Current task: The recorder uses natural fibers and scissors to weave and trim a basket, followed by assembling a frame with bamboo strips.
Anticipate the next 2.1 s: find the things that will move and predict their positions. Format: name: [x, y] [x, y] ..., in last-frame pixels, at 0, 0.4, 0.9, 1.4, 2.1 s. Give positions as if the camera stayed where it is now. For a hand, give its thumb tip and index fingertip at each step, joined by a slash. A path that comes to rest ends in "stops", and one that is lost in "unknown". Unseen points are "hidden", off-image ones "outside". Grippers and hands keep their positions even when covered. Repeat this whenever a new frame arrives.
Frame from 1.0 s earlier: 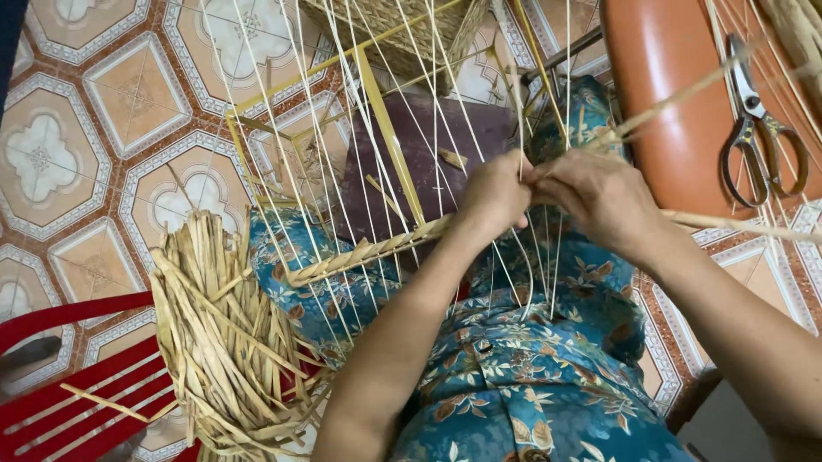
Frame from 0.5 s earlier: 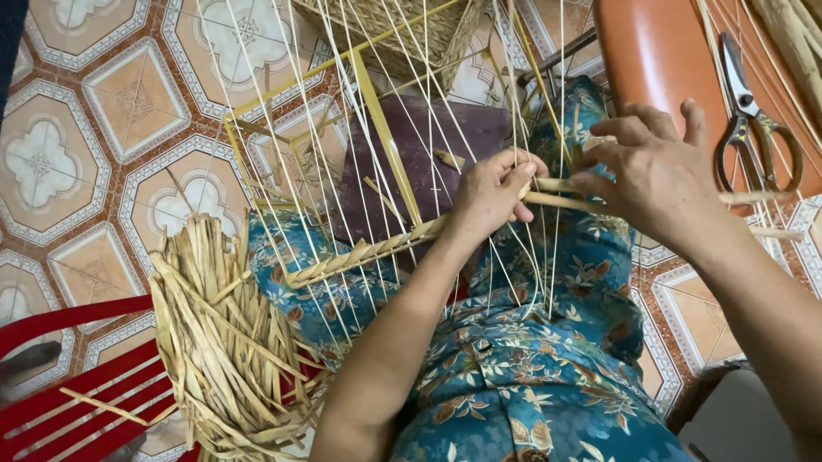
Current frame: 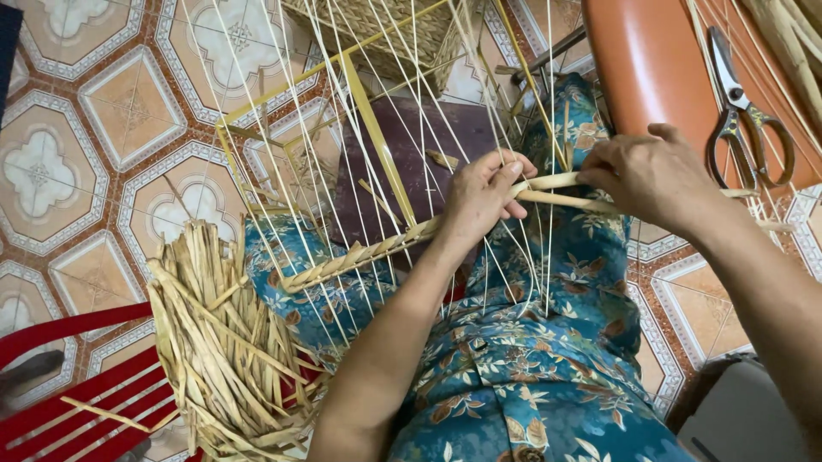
shorter dried fiber strand: [604, 180] [600, 181] [602, 202] [607, 168] [621, 196]
longer dried fiber strand: [649, 213] [651, 215] [666, 230] [645, 214] [529, 84]
left hand: [517, 165]/[528, 167] [539, 191]/[517, 154] [532, 184]/[530, 183] [520, 168]/[525, 164] [525, 180]/[523, 170]
right hand: [585, 188]/[593, 174] [588, 196]/[591, 178] [545, 182]/[554, 181] [598, 195]/[607, 179] [542, 179]/[549, 176]

